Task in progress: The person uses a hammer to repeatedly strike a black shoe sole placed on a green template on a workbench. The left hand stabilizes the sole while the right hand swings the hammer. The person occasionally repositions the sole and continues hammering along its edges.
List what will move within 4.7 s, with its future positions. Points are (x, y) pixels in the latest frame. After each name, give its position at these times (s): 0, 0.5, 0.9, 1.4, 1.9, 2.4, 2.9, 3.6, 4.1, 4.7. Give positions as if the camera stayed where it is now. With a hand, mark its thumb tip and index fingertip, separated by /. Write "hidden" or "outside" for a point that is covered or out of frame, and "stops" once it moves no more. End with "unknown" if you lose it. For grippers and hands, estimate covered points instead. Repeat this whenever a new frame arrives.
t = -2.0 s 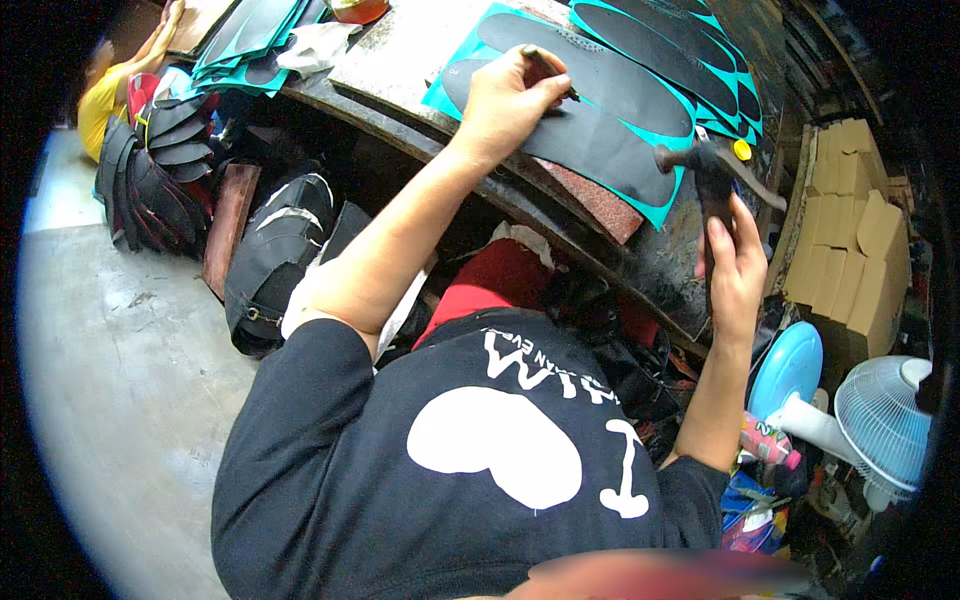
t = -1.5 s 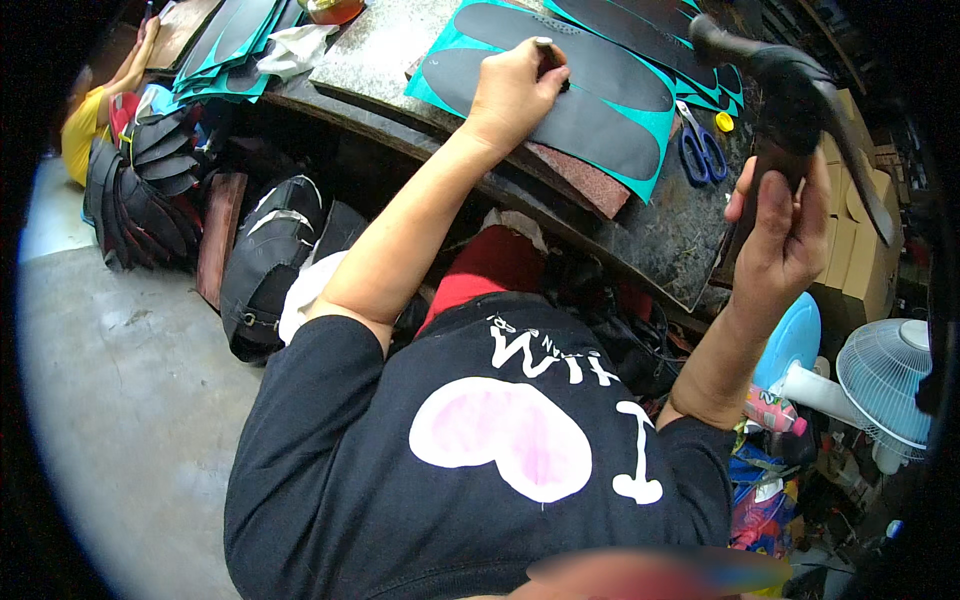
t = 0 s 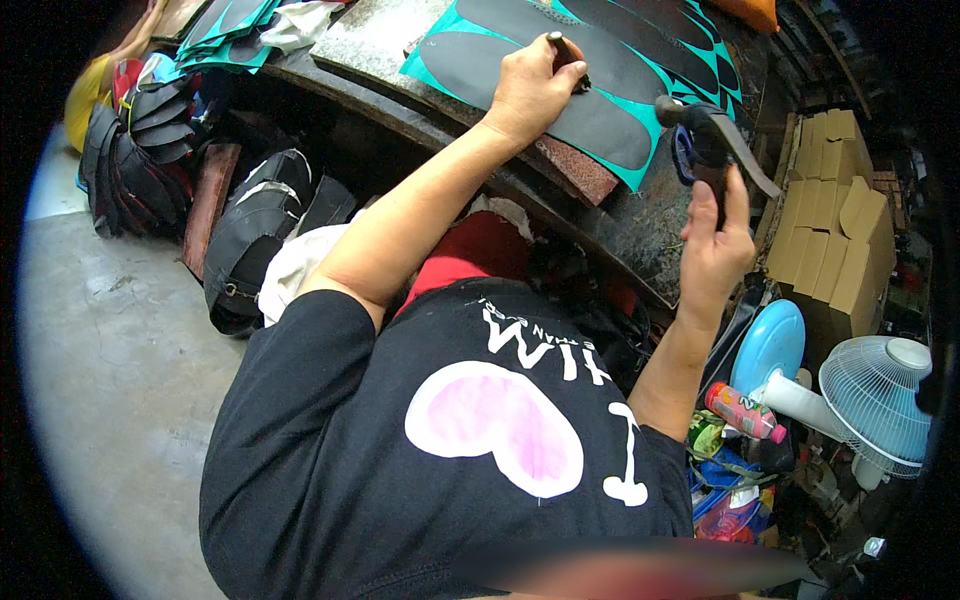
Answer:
claw hammer: (710, 150) (709, 151) (691, 152) (690, 151) (692, 180) (662, 120) (690, 129) (702, 151) (702, 158) (708, 165)
small metal hole punch: (567, 58) (575, 62) (622, 97) (629, 99) (537, 49) (592, 77) (597, 77) (573, 64) (586, 71) (540, 26)
left hand: (589, 67)/(581, 60) (599, 75)/(593, 67) (614, 94)/(611, 82) (628, 103)/(623, 90) (555, 51)/(550, 46) (590, 82)/(589, 71) (595, 86)/(590, 72) (597, 76)/(590, 69) (606, 85)/(600, 76) (569, 41)/(557, 35)
right hand: (698, 183)/(723, 159) (698, 182)/(721, 164) (685, 181)/(705, 165) (693, 185)/(716, 162) (689, 208)/(704, 195) (670, 155)/(691, 135) (681, 168)/(707, 146) (695, 176)/(713, 161) (694, 182)/(712, 169) (698, 191)/(718, 176)

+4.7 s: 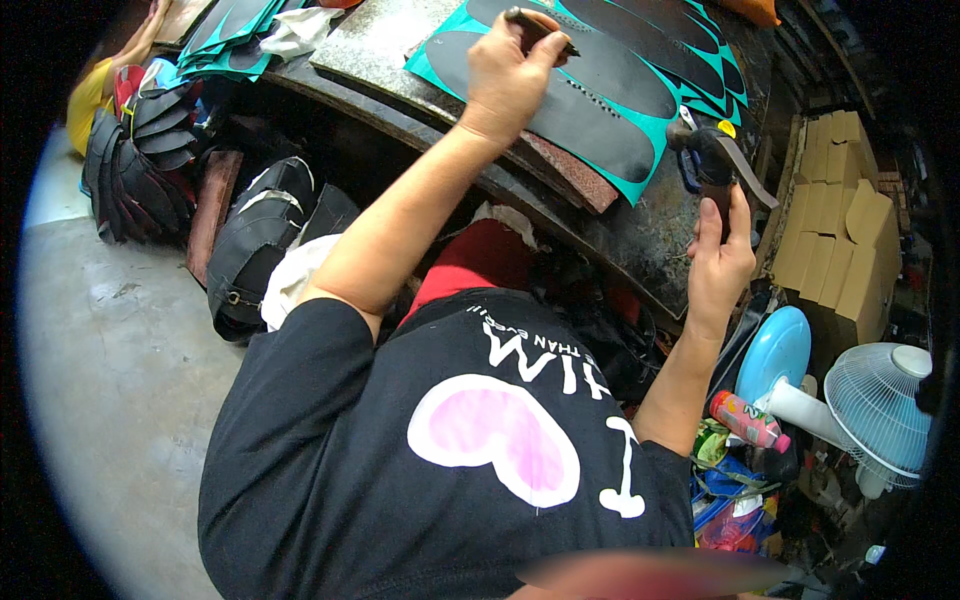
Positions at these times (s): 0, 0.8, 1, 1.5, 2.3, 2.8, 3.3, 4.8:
claw hammer: (714, 172) (695, 147) (766, 167) (752, 163) (693, 158) (744, 150) (729, 149) (770, 171)
small metal hole punch: (542, 31) (556, 59) (571, 65) (581, 71) (623, 97) (557, 61) (568, 66) (586, 75)
left hand: (571, 46)/(559, 40) (579, 70)/(572, 63) (585, 77)/(579, 68) (595, 84)/(588, 75) (619, 103)/(616, 87) (572, 73)/(565, 63) (584, 77)/(577, 68) (594, 89)/(592, 73)
right hand: (704, 200)/(723, 184) (689, 173)/(708, 156) (741, 206)/(769, 173) (735, 203)/(759, 175) (682, 189)/(709, 168) (720, 196)/(747, 164) (718, 188)/(737, 162) (713, 184)/(740, 156)

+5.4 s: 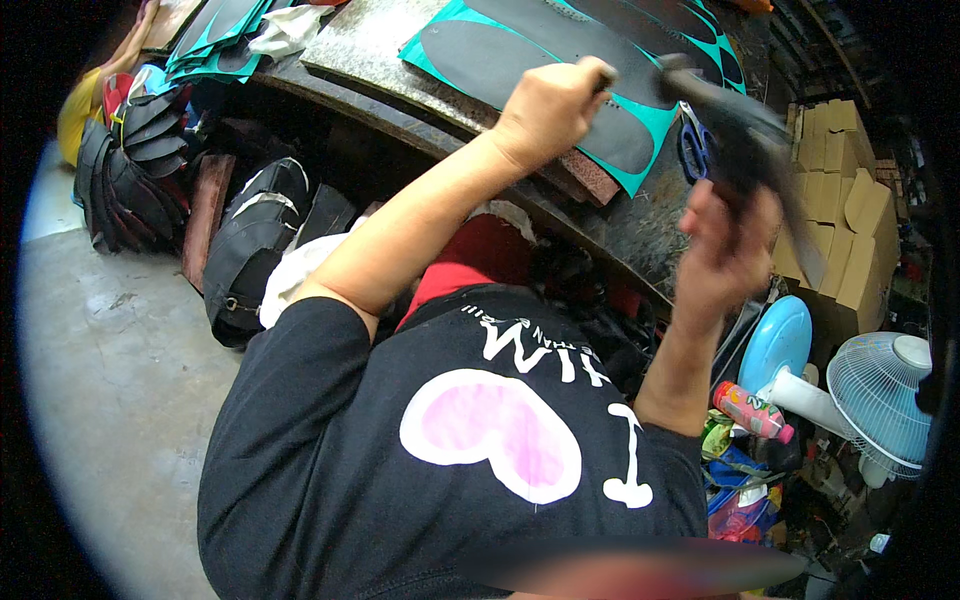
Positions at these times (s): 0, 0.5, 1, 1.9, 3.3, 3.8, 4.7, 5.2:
claw hammer: (741, 162) (730, 139) (705, 201) (649, 119) (688, 99) (671, 102) (657, 107) (645, 115)
small metal hole punch: (602, 82) (560, 56) (472, 17) outside outside (356, 54) (383, 46) outside
green sheet with two black soles: (546, 85) (546, 85) (551, 65) (196, 29) stops
green sheet with two black soles: (648, 21) (648, 21) (648, 21) (648, 21) (548, 14) (510, 42) (495, 113) (493, 116)
left hand: (610, 93)/(602, 77) (580, 71)/(571, 61) (494, 23)/(485, 20) outside (421, 17)/outside (393, 68)/(381, 54) (382, 80)/(381, 64) outside
right hand: (707, 186)/(732, 157) (720, 179)/(741, 149) (699, 220)/(717, 204) (656, 146)/(668, 117) (683, 108)/(676, 114) (656, 113)/(651, 115) (657, 132)/(676, 103) (648, 138)/(662, 114)

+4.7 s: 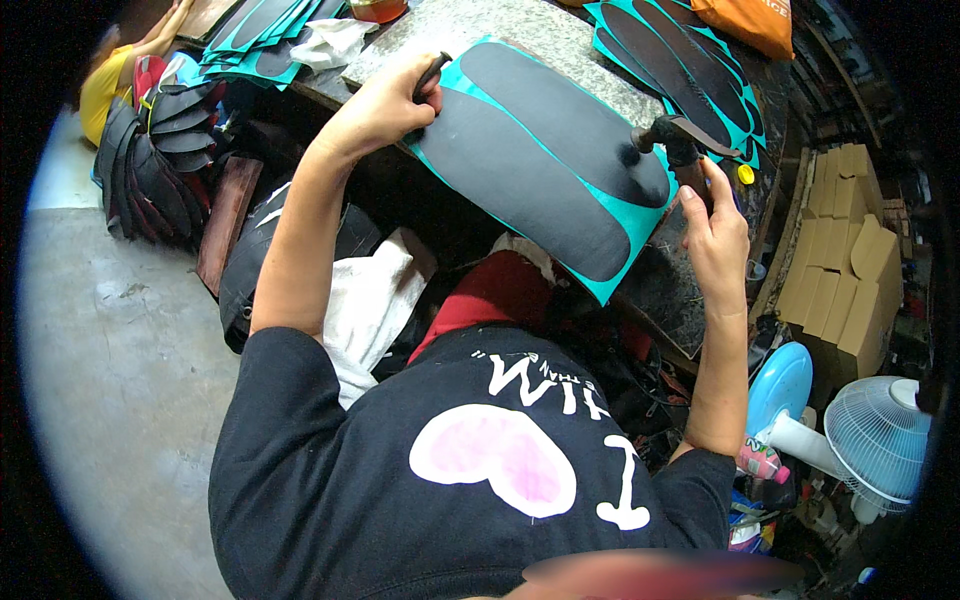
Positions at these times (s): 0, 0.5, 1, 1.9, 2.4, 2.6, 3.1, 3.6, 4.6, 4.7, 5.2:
claw hammer: (686, 162) (674, 168) (676, 161) (690, 75) (720, 73) (688, 89) (684, 115) (692, 115) (694, 137) (695, 150) (689, 159)
small metal hole punch: (429, 75) (477, 20) (513, 41) (557, 51) (522, 43) (538, 50) (541, 51) (548, 55) (581, 67) (534, 34) (519, 21)
left hand: (425, 109)/(426, 93) (503, 21)/(492, 22) (527, 42)/(525, 41) (564, 59)/(552, 50) (538, 41)/(538, 41) (552, 55)/(547, 51) (552, 46)/(552, 49) (568, 56)/(563, 53) (589, 65)/(585, 58) (560, 31)/(560, 34) (535, 24)/(532, 19)
right hand: (684, 187)/(703, 158) (675, 192)/(689, 168) (679, 180)/(691, 156) (659, 112)/(680, 82) (698, 119)/(721, 85) (686, 116)/(710, 84) (680, 136)/(701, 111) (687, 136)/(708, 109) (693, 157)/(710, 132) (695, 171)/(713, 150) (689, 182)/(706, 162)

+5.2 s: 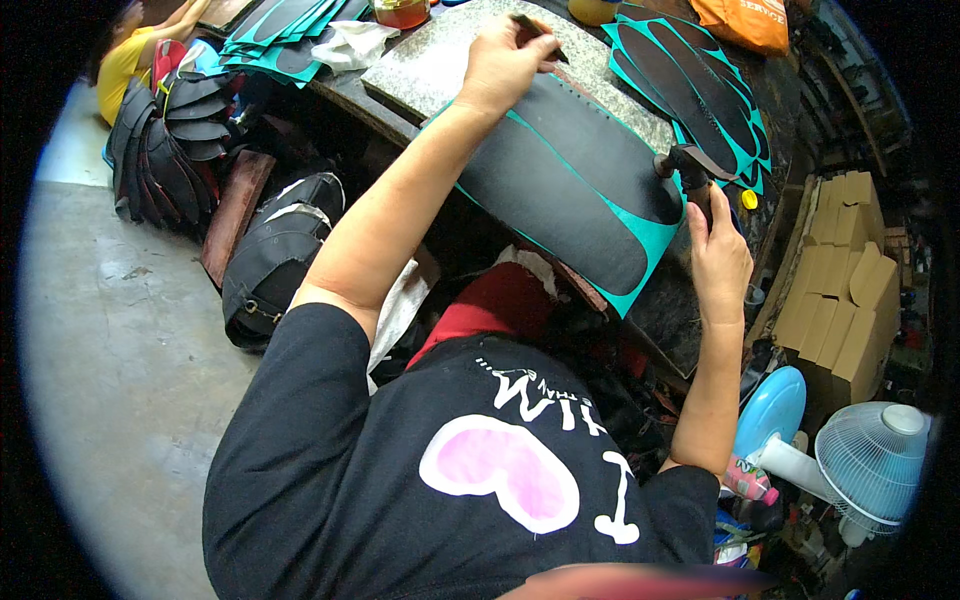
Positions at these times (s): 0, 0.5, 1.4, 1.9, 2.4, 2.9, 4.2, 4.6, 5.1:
claw hammer: (694, 183) (694, 182) (703, 132) (754, 60) (742, 88) (747, 106) (686, 139) (693, 135) (669, 106)
small metal hole punch: (538, 37) (573, 63) (534, 60) (559, 64) (555, 65) (563, 67) (621, 99) (539, 60) (597, 80)
left hand: (553, 41)/(551, 37) (582, 71)/(576, 65) (551, 63)/(545, 62) (569, 75)/(560, 67) (569, 69)/(561, 66) (577, 71)/(572, 66) (617, 105)/(613, 91) (557, 64)/(552, 63) (588, 85)/(582, 77)
right hand: (693, 205)/(711, 186) (692, 203)/(710, 183) (705, 152)/(716, 129) (726, 101)/(741, 62) (728, 129)/(750, 100) (735, 150)/(756, 119) (691, 157)/(712, 132) (695, 153)/(713, 128) (666, 124)/(685, 105)

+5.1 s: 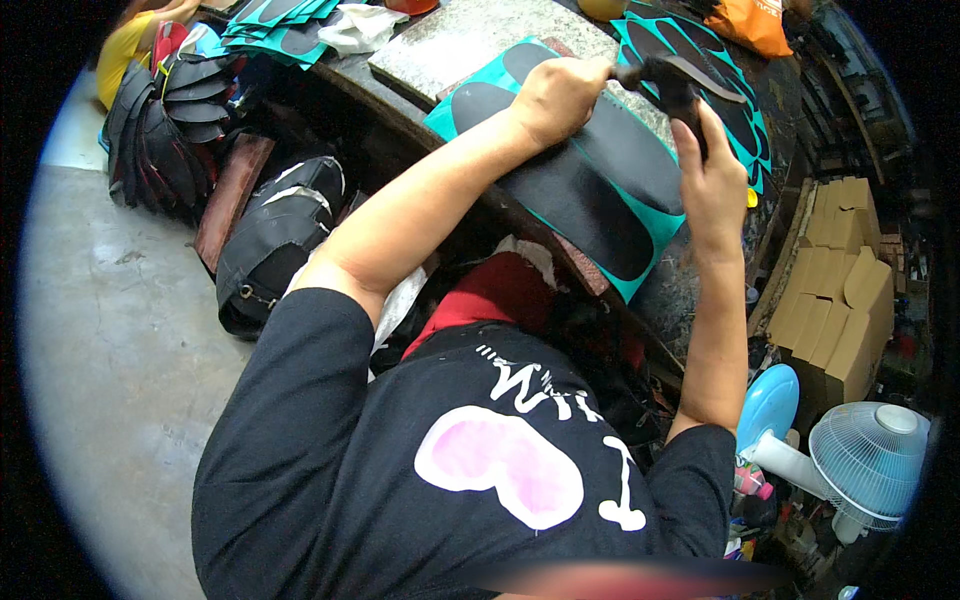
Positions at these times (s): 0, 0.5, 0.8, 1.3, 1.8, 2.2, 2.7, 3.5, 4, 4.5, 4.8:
claw hammer: (678, 102) (677, 112) (770, 111) (772, 117) (718, 137) (776, 98) (798, 113) (700, 129) (773, 100) (779, 107) (685, 124)
small metal hole punch: (606, 73) (607, 74) (583, 62) (591, 67) (553, 36) (590, 60) (586, 61) (592, 64) (576, 58) (581, 60) (594, 63)
left hand: (597, 78)/(591, 69) (602, 81)/(594, 69) (593, 67)/(588, 62) (604, 73)/(598, 65) (571, 35)/(571, 36) (597, 71)/(588, 61) (599, 71)/(591, 62) (603, 67)/(598, 61) (592, 65)/(581, 59) (594, 64)/(585, 58) (603, 71)/(592, 62)
right hand: (675, 119)/(694, 101) (684, 130)/(705, 110) (753, 148)/(772, 126) (754, 153)/(773, 131) (715, 155)/(732, 136) (739, 129)/(761, 102) (757, 143)/(781, 121) (695, 144)/(713, 126) (747, 136)/(764, 111) (760, 151)/(779, 127) (680, 141)/(701, 123)

